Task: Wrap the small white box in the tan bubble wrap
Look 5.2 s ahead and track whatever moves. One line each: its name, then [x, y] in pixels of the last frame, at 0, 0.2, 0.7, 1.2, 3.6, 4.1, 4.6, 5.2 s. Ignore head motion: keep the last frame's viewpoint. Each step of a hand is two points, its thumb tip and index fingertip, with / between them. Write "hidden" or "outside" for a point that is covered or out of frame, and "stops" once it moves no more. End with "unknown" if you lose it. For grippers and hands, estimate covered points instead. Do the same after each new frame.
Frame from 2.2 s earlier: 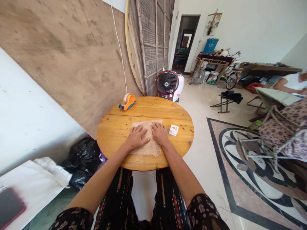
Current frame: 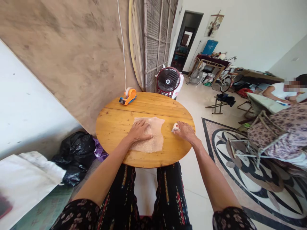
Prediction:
tan bubble wrap sheet: [148, 134] [147, 133] [149, 136] [144, 132] [143, 134] [143, 132] [145, 127] [146, 128]
small white box: [176, 128] [176, 127] [150, 131] [155, 131] [146, 129] stops
left hand: [151, 136]/[149, 125] [151, 136]/[150, 124] [150, 137]/[149, 125] [138, 127]/[145, 122] [145, 131]/[147, 131] [144, 126]/[146, 130] [143, 129]/[146, 125] [143, 127]/[139, 129]
right hand: [175, 131]/[177, 122] [175, 131]/[177, 125] [148, 136]/[149, 131] [152, 135]/[154, 131] [148, 150]/[146, 135] [151, 131]/[150, 133] [152, 124]/[151, 125] [151, 125]/[150, 126]

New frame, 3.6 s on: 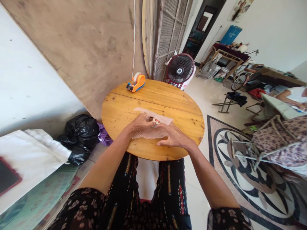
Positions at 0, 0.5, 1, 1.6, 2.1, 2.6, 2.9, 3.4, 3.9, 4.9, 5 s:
tan bubble wrap sheet: [152, 127] [153, 124] [154, 119] [156, 119] [156, 121] [157, 121] [157, 122] [159, 122] [155, 120] [153, 122] [152, 121]
left hand: [154, 123]/[157, 124] [154, 118]/[156, 122] [153, 121]/[156, 116] [153, 118]/[148, 120] [153, 120]/[152, 119] [155, 119]/[152, 120] [155, 119]/[152, 120] [155, 119]/[152, 120] [154, 118]/[151, 120] [146, 121]/[142, 122] [146, 121]/[142, 121]
right hand: [158, 143]/[155, 127] [161, 124]/[160, 126] [162, 116]/[161, 117] [161, 117]/[159, 119] [161, 119]/[160, 121] [162, 120]/[159, 118] [163, 120]/[159, 119] [166, 121]/[164, 116] [160, 125]/[156, 123] [159, 125]/[157, 126] [159, 125]/[157, 126]

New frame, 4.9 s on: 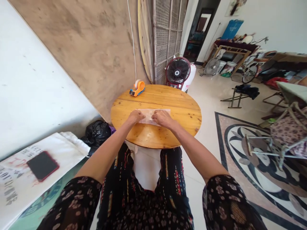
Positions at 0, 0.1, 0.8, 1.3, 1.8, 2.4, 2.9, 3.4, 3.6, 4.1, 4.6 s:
tan bubble wrap sheet: [150, 117] [149, 116] [149, 116] [149, 117] [151, 115] [153, 114] stops
left hand: [145, 117]/[141, 118] [145, 117]/[141, 117] [145, 118]/[140, 120] [146, 115]/[145, 118] [149, 116]/[147, 116] [150, 114]/[150, 115] [153, 114]/[152, 115] [152, 117]/[155, 118] [153, 119]/[155, 119] [153, 119]/[155, 119] [152, 119]/[150, 119]
right hand: [154, 118]/[153, 120] [155, 118]/[154, 120] [155, 118]/[154, 120] [155, 119]/[154, 120] [155, 119]/[153, 119] [154, 118]/[153, 118] [156, 118]/[154, 113] [158, 118]/[154, 114] [160, 116]/[155, 112] [159, 115]/[156, 112] [157, 116]/[154, 117]

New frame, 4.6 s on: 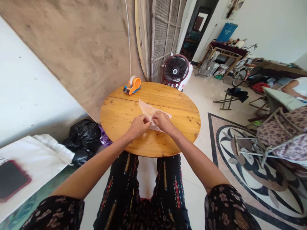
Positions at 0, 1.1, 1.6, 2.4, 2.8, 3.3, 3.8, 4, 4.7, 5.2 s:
tan bubble wrap sheet: [152, 116] [153, 118] [154, 120] [158, 122] [158, 122] [158, 122] [158, 122] [157, 120] [156, 120] [155, 117]
right hand: [155, 119]/[152, 121] [153, 121]/[150, 121] [156, 120]/[152, 120] [164, 127]/[168, 124] [167, 129]/[173, 125] [164, 125]/[168, 128] [161, 122]/[165, 123] [159, 124]/[162, 124] [159, 122]/[161, 123] [155, 117]/[157, 120]

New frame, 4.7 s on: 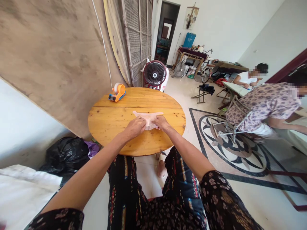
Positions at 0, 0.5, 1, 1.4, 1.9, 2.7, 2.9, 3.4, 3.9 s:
tan bubble wrap sheet: [149, 120] [147, 118] [146, 118] [146, 118] [147, 118] [146, 117] [147, 118] [145, 120] [149, 114]
left hand: [144, 125]/[144, 128] [144, 125]/[145, 127] [143, 125]/[146, 126] [141, 125]/[146, 125] [146, 122]/[145, 122] [144, 125]/[148, 121] [144, 125]/[148, 124] stops
right hand: [151, 121]/[153, 122] [147, 117]/[149, 120] [149, 121]/[147, 120] [149, 123]/[147, 122] [149, 124]/[148, 123] [149, 122]/[144, 118] [152, 122]/[148, 119] [143, 117]/[142, 112] [149, 108]/[149, 109]

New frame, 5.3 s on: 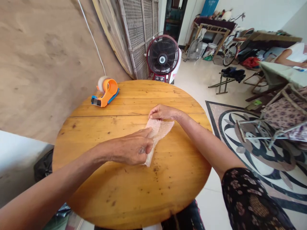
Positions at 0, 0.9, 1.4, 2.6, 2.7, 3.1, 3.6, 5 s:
tan bubble wrap sheet: [155, 135] [155, 138] [154, 140] [151, 140] stops
right hand: [151, 119]/[151, 120] [171, 127]/[166, 123] [161, 126]/[159, 127] [153, 124]/[151, 121] [153, 125]/[151, 122] [153, 124]/[151, 122] [153, 124]/[151, 118] [153, 126]/[153, 126]

